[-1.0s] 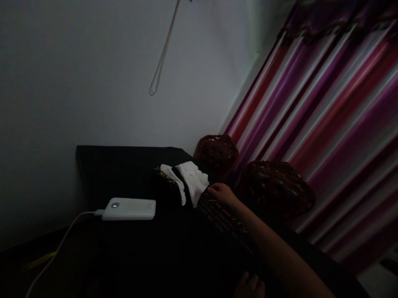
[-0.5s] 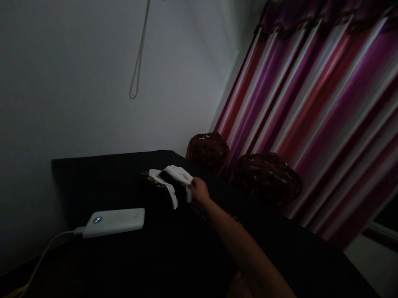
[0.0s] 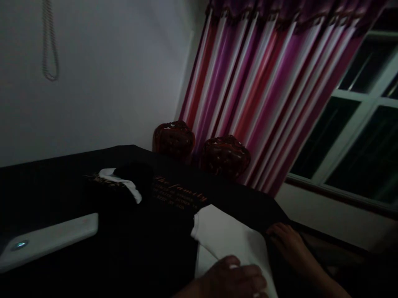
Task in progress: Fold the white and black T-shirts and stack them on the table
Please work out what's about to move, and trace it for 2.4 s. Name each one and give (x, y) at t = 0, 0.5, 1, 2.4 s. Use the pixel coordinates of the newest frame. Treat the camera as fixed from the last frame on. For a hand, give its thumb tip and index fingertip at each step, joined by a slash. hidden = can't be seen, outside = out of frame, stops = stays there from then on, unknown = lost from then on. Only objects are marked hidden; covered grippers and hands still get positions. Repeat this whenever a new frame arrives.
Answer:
white T-shirt with small chest emblem: (230, 247) (280, 277) outside (303, 209)
left hand: outside (212, 254)/(232, 238) (252, 251)/(244, 259) (254, 94)/(222, 99)
right hand: (271, 237)/(267, 236) (265, 294)/(255, 281) outside/(262, 295) (370, 140)/(373, 152)

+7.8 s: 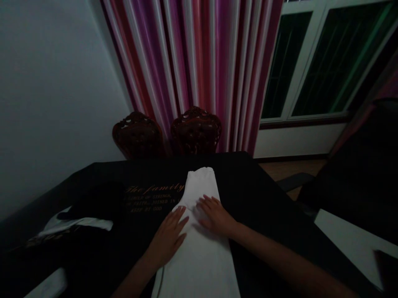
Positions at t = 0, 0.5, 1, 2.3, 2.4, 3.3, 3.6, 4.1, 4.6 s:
white T-shirt with small chest emblem: (199, 244) (202, 247) (205, 249) hidden hidden (302, 242) (312, 255) stops
black T-shirt with Chanel logo: (96, 205) (96, 205) (96, 205) (94, 202) (96, 201) (183, 227) (182, 229) (190, 224) (189, 225)

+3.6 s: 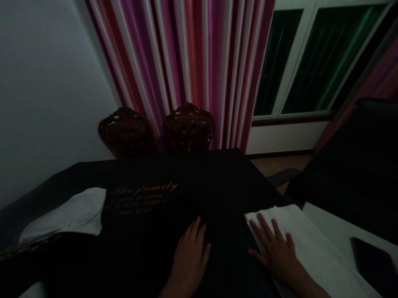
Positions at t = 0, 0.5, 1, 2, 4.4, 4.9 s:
black T-shirt with Chanel logo: (174, 232) (184, 226) (177, 236) (185, 227) (158, 230) (167, 233)
left hand: (205, 245)/(205, 230) (187, 227)/(188, 222) (188, 237)/(192, 232) (84, 140)/(86, 127) unknown
right hand: (251, 251)/(250, 227) (232, 252)/(227, 235) (194, 231)/(195, 221) (260, 119)/(257, 124) (161, 200)/(163, 188) (164, 222)/(169, 201)

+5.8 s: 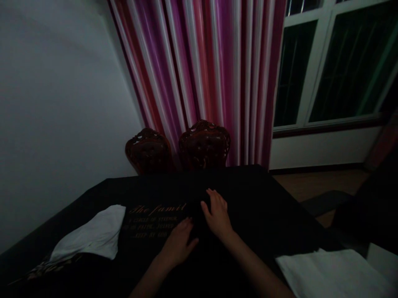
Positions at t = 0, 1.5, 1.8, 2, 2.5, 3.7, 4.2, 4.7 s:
black T-shirt with Chanel logo: (202, 248) outside outside (209, 297) outside hidden hidden outside
white T-shirt with round blue logo: (95, 234) (95, 234) (95, 234) (95, 234) (95, 234) (84, 236) (91, 231) (167, 252)
right hand: (202, 204)/(204, 193) outside (227, 235)/(231, 236) (225, 242)/(235, 241) (269, 258)/(263, 243) unknown

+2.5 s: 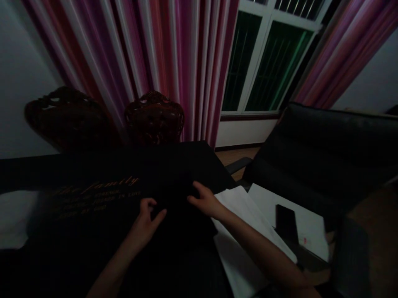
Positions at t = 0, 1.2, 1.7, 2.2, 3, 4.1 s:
black T-shirt with Chanel logo: (180, 219) hidden hidden (210, 221) stops
white T-shirt with round blue logo: (16, 217) outside outside (111, 217) (114, 237) (139, 196)

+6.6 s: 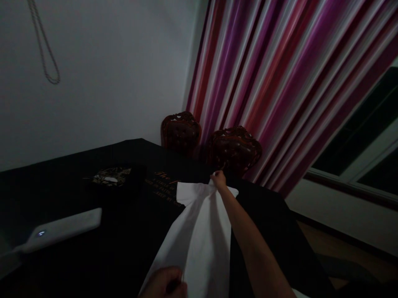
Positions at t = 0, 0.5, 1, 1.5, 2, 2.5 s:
white T-shirt with round blue logo: (202, 240) (191, 231) (198, 215) (206, 233) (193, 260) (209, 284)
right hand: (211, 175)/(214, 174) (200, 196)/(202, 190) (203, 205)/(208, 197) (217, 207)/(216, 205) outside outside

